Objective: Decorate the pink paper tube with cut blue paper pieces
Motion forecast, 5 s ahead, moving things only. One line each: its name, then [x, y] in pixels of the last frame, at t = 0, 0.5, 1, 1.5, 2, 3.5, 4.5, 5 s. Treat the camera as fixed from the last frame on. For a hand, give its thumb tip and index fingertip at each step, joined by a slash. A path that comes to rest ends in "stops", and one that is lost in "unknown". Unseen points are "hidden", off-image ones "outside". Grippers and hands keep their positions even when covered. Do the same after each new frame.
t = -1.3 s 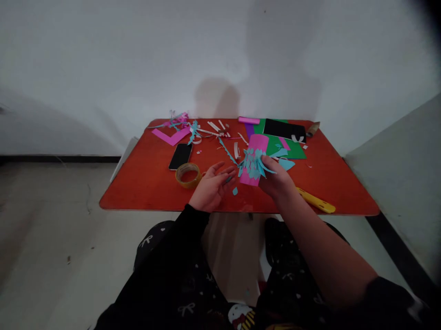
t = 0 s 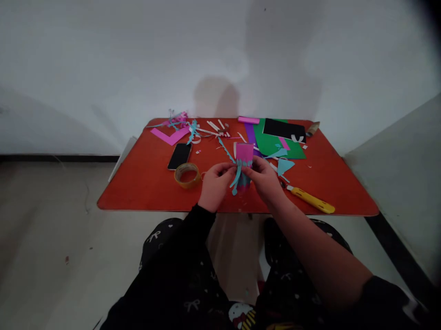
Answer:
pink paper tube with blue decorations: [244, 165] [249, 165] [248, 166] [246, 165] [247, 165] [230, 157] [220, 149] [217, 149]
small blue paper piece: [234, 192] [234, 192] [234, 192] [234, 192] [234, 192] [234, 192] [234, 192] [236, 178]
left hand: [236, 168]/[236, 167] [237, 171]/[243, 164] [239, 173]/[244, 164] [236, 170]/[237, 164] [235, 172]/[243, 166] [229, 166]/[228, 161] [222, 153]/[225, 164] [220, 155]/[223, 164]
right hand: [241, 167]/[242, 158] [249, 162]/[246, 159] [250, 163]/[246, 160] [248, 162]/[245, 160] [247, 163]/[244, 161] [235, 177]/[235, 168] [238, 178]/[236, 180] [238, 186]/[235, 187]

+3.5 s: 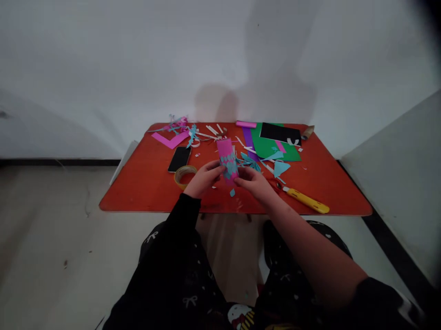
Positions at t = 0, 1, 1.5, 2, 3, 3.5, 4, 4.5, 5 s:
pink paper tube with blue decorations: [227, 159] [217, 152] [215, 152] [223, 153] [225, 152] [227, 153] [227, 153] [214, 149] [209, 148]
small blue paper piece: [232, 192] [232, 192] [233, 179] [234, 166] [236, 162] [236, 162] [234, 165] [224, 174] [224, 174]
left hand: [226, 168]/[226, 163] [220, 156]/[223, 166] [217, 157]/[221, 166] [227, 160]/[233, 165] [230, 163]/[231, 159] [235, 166]/[233, 160] unknown
right hand: [233, 178]/[233, 170] [235, 179]/[234, 182] [235, 187]/[233, 188] [235, 168]/[239, 170] [239, 163]/[240, 164] [239, 164]/[244, 165] [239, 164]/[238, 164] [236, 166]/[232, 163] [223, 186]/[224, 189]

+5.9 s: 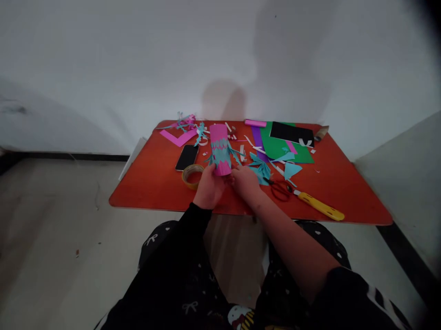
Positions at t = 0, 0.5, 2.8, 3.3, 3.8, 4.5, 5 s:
pink paper tube with blue decorations: [220, 150] [217, 149] [233, 164] [242, 192] [223, 166] [219, 161] [234, 159]
small blue paper piece: [232, 174] [232, 174] [232, 174] [232, 174] [232, 174] [236, 170] [239, 168]
left hand: [215, 162]/[226, 163] [214, 162]/[224, 163] [235, 184]/[232, 173] [247, 214]/[246, 204] [224, 180]/[229, 182] [220, 173]/[223, 171] [238, 174]/[243, 173]
right hand: [231, 176]/[231, 177] [232, 173]/[232, 175] [248, 178]/[246, 176] [270, 228]/[270, 222] [265, 195]/[264, 198] [241, 180]/[240, 182] [241, 170]/[241, 169]

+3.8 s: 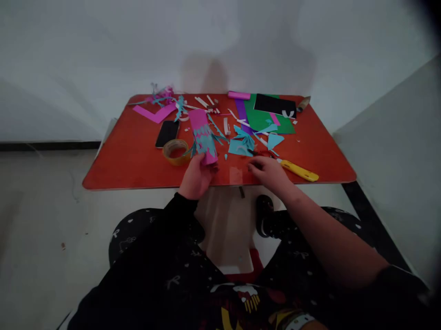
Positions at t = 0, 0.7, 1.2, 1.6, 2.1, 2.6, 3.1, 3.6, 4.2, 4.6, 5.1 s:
pink paper tube with blue decorations: [203, 137] [198, 132] [214, 130] [213, 129] [213, 127] [214, 129] [214, 129] [212, 130] [215, 129] [222, 132] [222, 131]
small blue paper piece: [226, 157] [222, 145] [220, 138] [216, 141] [216, 143] [217, 144] [218, 142] [217, 143] [222, 142] [226, 143] [225, 143]
left hand: [205, 151]/[210, 153] [201, 145]/[204, 143] [220, 145]/[225, 145] [221, 144]/[224, 138] [221, 143]/[221, 136] [222, 143]/[221, 137] [222, 144]/[222, 141] [220, 145]/[219, 140] [226, 145]/[223, 141] [232, 147]/[228, 140] [230, 147]/[228, 140]
right hand: [248, 165]/[247, 168] [224, 153]/[223, 155] [221, 139]/[222, 139] [220, 139]/[223, 140] [219, 140]/[224, 140] [220, 141]/[228, 139] [224, 142]/[226, 142] [223, 144]/[223, 143] [230, 144]/[229, 144] stops

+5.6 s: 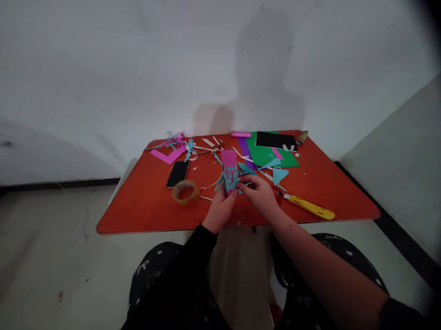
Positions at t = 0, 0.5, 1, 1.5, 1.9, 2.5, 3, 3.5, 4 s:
pink paper tube with blue decorations: [230, 172] [230, 172] [226, 170] [229, 171] [233, 171] [240, 175] stops
left hand: [238, 188]/[237, 180] [237, 187]/[237, 181] [236, 184]/[234, 179] [238, 185]/[237, 178] [237, 190]/[217, 170] [238, 193]/[231, 178] [223, 189]/[217, 180] [236, 189]/[231, 186] [229, 187]/[241, 193]
right hand: [237, 185]/[239, 185] [238, 186]/[240, 185] [241, 181]/[242, 182] [243, 177]/[245, 183] [246, 178]/[245, 176] [247, 167]/[247, 159] [248, 169]/[246, 159] [247, 166]/[245, 157] [250, 164]/[247, 151]

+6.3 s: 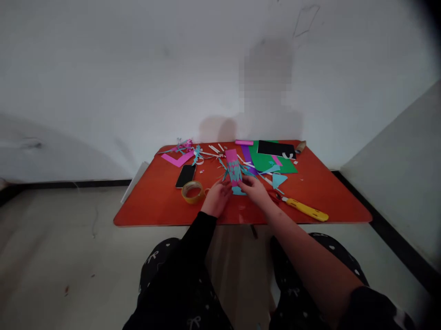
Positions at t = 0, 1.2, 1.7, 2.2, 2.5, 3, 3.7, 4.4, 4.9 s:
pink paper tube with blue decorations: [234, 168] [223, 187] [231, 180] stops
pleated blue paper bow: [249, 172] [249, 172] [249, 172] [249, 172] [248, 174] [247, 175] [236, 175] [236, 180] [236, 183]
left hand: [228, 185]/[226, 178] [218, 178]/[216, 182] [225, 179]/[220, 179] [225, 179]/[219, 175] [224, 177]/[220, 173] [223, 179]/[218, 174] [233, 183]/[230, 169] [241, 185]/[237, 171] [238, 183]/[238, 180]

